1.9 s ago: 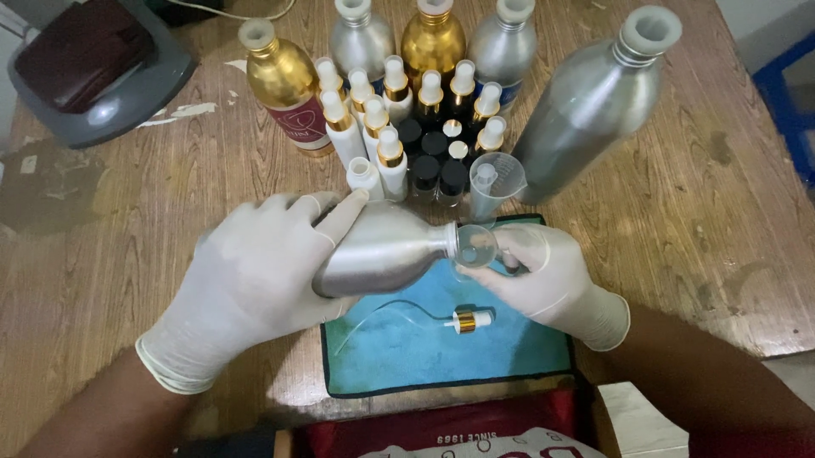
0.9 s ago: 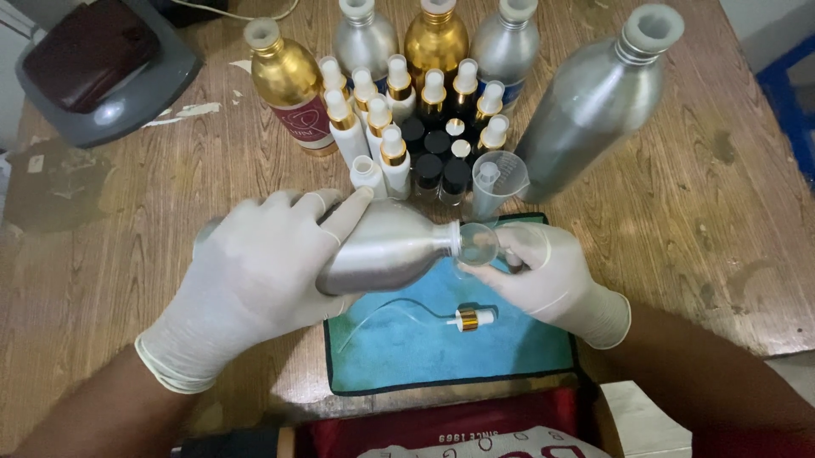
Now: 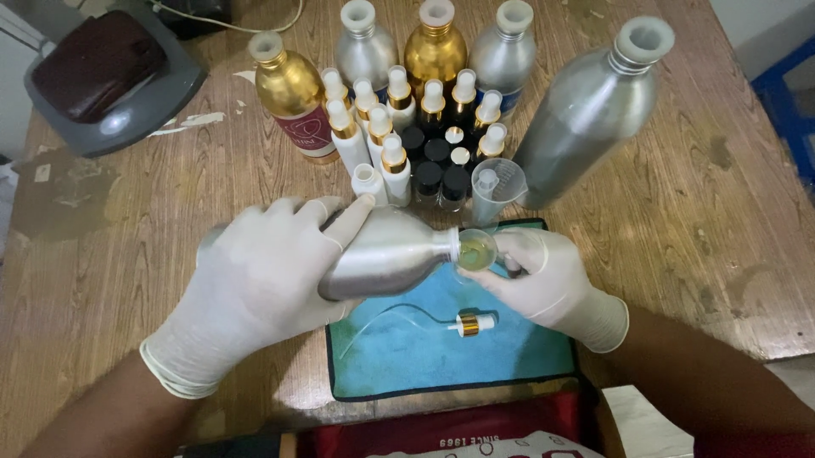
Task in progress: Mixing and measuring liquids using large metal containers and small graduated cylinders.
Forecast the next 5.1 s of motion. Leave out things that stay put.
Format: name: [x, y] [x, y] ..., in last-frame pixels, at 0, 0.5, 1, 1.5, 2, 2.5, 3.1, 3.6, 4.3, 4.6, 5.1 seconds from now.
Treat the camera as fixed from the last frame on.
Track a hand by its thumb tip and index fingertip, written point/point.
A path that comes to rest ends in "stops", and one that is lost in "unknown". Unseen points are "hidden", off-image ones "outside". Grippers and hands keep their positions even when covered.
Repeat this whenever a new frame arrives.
large silver aluminium bottle: [357, 253] [362, 256] [348, 251] [336, 252] [321, 246] [321, 241] [314, 244] [315, 245] stops
small clear measuring cup: [475, 251] [477, 250] [458, 246] [444, 247] [438, 251] [436, 249] [468, 248] [459, 249] stops
white plastic bottle cap: hidden hidden hidden hidden hidden hidden hidden hidden [501, 257] [532, 265] [380, 243]
left hand: [343, 296]/[366, 195] [350, 301]/[363, 199] [375, 298]/[321, 194] [369, 304]/[303, 192] [352, 297]/[319, 194] [353, 300]/[319, 192] [353, 299]/[321, 196] [354, 298]/[324, 196] [357, 301]/[327, 199] [358, 299]/[330, 197] [361, 307]/[336, 199]
right hand: [464, 274]/[464, 244] [462, 270]/[469, 239] [466, 268]/[461, 239] [460, 265]/[459, 231] [461, 268]/[442, 243] [468, 268]/[447, 234] [465, 271]/[463, 243] [459, 271]/[460, 242] [491, 274]/[503, 256] [531, 270]/[522, 250] [384, 271]/[381, 238]

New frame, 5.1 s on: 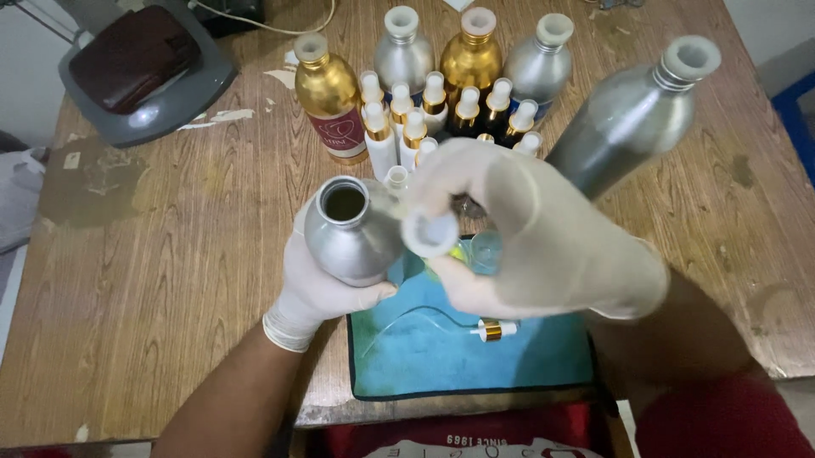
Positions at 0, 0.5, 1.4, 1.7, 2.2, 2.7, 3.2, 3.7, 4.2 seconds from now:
large silver aluminium bottle: [355, 237] [347, 259] [350, 255] [358, 252] [358, 246] [358, 244] [344, 245] [344, 245] [348, 239]
white plastic bottle cap: [430, 232] [354, 223] [340, 215] [345, 218] [342, 214] [341, 214] [345, 200] stops
left hand: [392, 297]/[371, 191] [392, 303]/[370, 195] [378, 307]/[363, 206] [385, 301]/[362, 209] [381, 304]/[364, 210] [380, 304]/[361, 223] [378, 292]/[365, 188] [391, 290]/[365, 189] [383, 293]/[369, 197]
right hand: [430, 259]/[434, 226] [372, 234]/[331, 201] [342, 254]/[320, 180] [329, 256]/[324, 186] [335, 245]/[316, 161] [330, 276]/[306, 154] [352, 244]/[329, 158] [362, 241]/[336, 150] [361, 236]/[348, 121]

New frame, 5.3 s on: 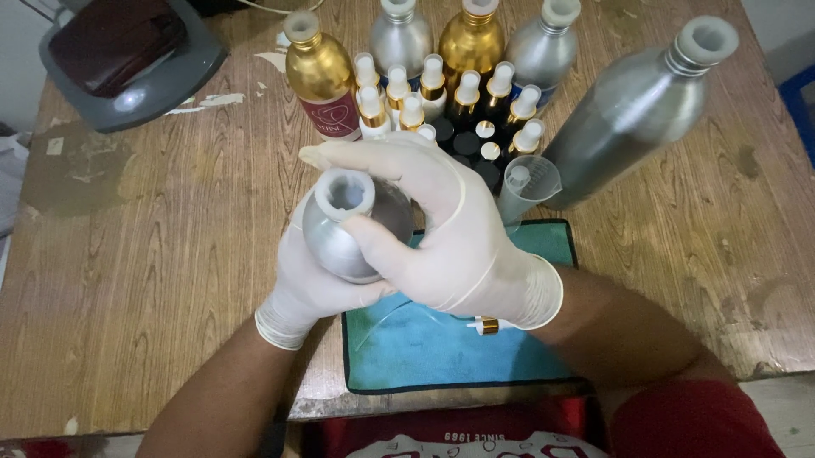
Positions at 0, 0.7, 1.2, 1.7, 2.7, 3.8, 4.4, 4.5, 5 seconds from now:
large silver aluminium bottle: [346, 239] [350, 230] [296, 204] [292, 147] [305, 138] [308, 151] stops
large silver aluminium bottle: [628, 121] [628, 121] [628, 121] [634, 120] [629, 107] [714, 236] [667, 268] [662, 264] [677, 256]
white plastic bottle cap: [345, 193] [321, 192] [240, 147] [237, 71] [258, 58] [260, 74] stops
white plastic bottle cap: [708, 39] [708, 39] [708, 39] [716, 42] [700, 22] [811, 168] [762, 267] stops
left hand: [394, 290]/[368, 182] [389, 288]/[353, 181] [354, 259]/[281, 156] [350, 188]/[263, 129] [359, 179]/[271, 115] [479, 247]/[505, 189] [691, 231]/[778, 197] [687, 225]/[771, 193] [690, 241]/[751, 184]

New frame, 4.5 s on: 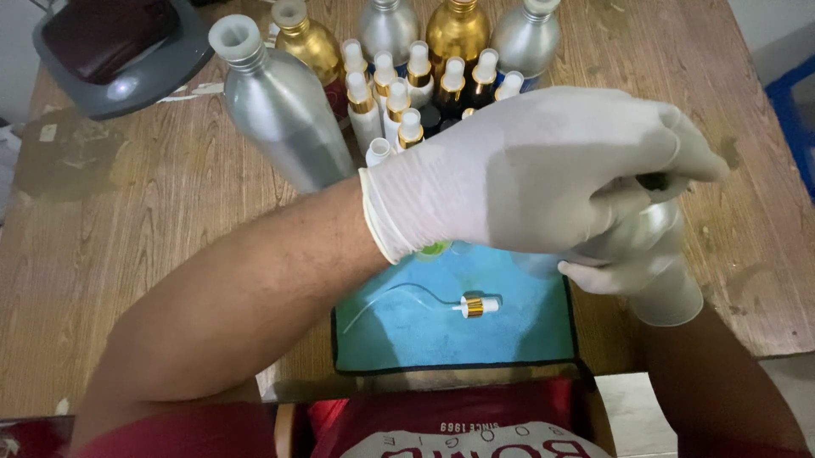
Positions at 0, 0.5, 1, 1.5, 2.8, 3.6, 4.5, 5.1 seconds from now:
large silver aluminium bottle: [627, 234] [630, 215] [625, 216] [634, 218] [570, 232] [549, 225] [544, 224] [542, 224]
white plastic bottle cap: [656, 179] [650, 173] [635, 177] [644, 173] [404, 230] stops
left hand: [641, 187]/[713, 153] [642, 200]/[693, 143] [665, 203]/[737, 105] [639, 211]/[688, 149] [405, 260]/[412, 212] [411, 262]/[412, 219] stops
right hand: [576, 266]/[588, 194] [560, 260]/[562, 228] [558, 267]/[579, 206] [558, 260]/[565, 211] [556, 291]/[557, 200] [553, 286]/[557, 209] [564, 264]/[566, 199] [552, 279]/[556, 204]

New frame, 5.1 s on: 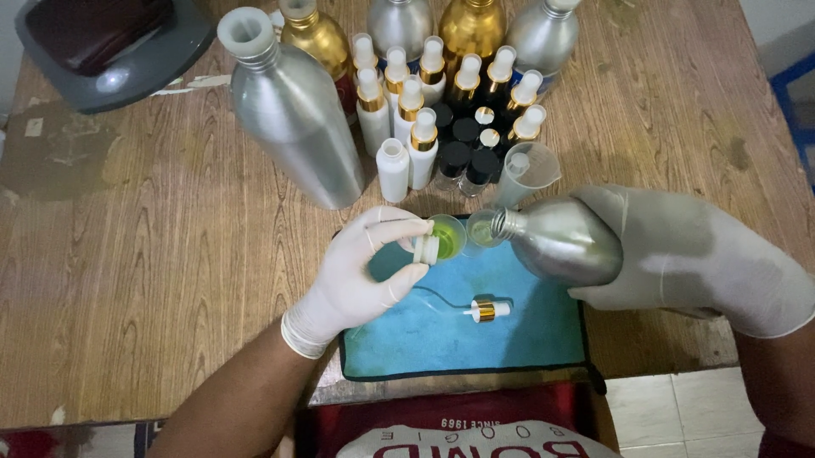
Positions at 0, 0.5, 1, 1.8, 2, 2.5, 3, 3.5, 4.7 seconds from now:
large silver aluminium bottle: [567, 240] [566, 241] [569, 244] [609, 253] [602, 266] [611, 273] [606, 259] [616, 265] [611, 242]
white plastic bottle cap: [425, 249] [424, 249] [428, 251] [597, 211] [629, 213] [660, 228] [648, 199] [652, 203] [637, 206]
left hand: [421, 272]/[426, 229] [422, 271]/[424, 229] [423, 273]/[427, 230] [615, 270]/[601, 188] [663, 248]/[612, 199] [682, 257]/[667, 204] [677, 232]/[655, 158] [655, 230]/[717, 155] [654, 253]/[732, 134]
right hand: [568, 291]/[571, 213] [618, 272]/[607, 206] [571, 300]/[576, 222] [566, 307]/[590, 187] [554, 298]/[594, 215] [544, 291]/[560, 219] [568, 272]/[576, 214] [552, 296]/[560, 259] [549, 296]/[559, 215]

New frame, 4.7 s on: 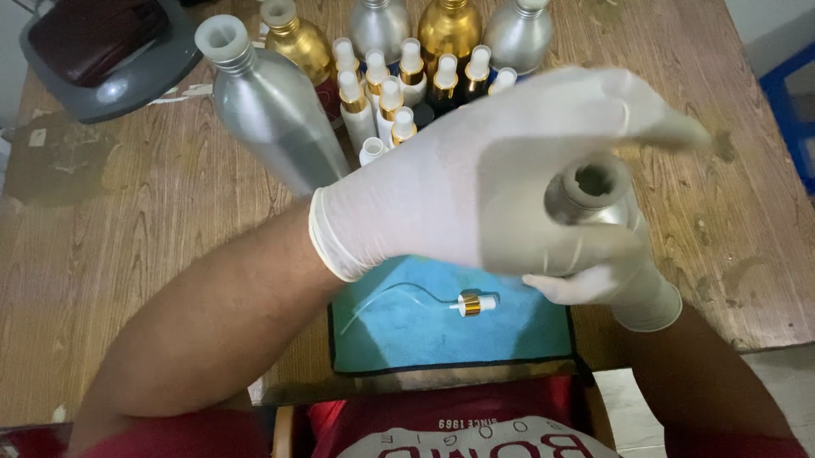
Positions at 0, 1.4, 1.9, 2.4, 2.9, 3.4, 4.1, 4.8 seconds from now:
large silver aluminium bottle: [586, 223] [570, 233] [678, 137] [594, 82] [584, 80] [578, 74] stops
white plastic bottle cap: [595, 179] [597, 193] [791, 39] outside outside stops
left hand: [611, 223]/[677, 105] [601, 240]/[657, 124] [403, 263]/[414, 227] [397, 254]/[399, 224] [398, 252]/[401, 218] [403, 256]/[404, 199] [412, 268]/[407, 185] [412, 266]/[411, 193]
right hand: [529, 279]/[534, 198] [551, 287]/[543, 204] [623, 195]/[664, 98] [551, 114]/[623, 52] [541, 117]/[603, 56] [626, 118]/[690, 38] [496, 267]/[492, 220] [471, 250]/[462, 214]

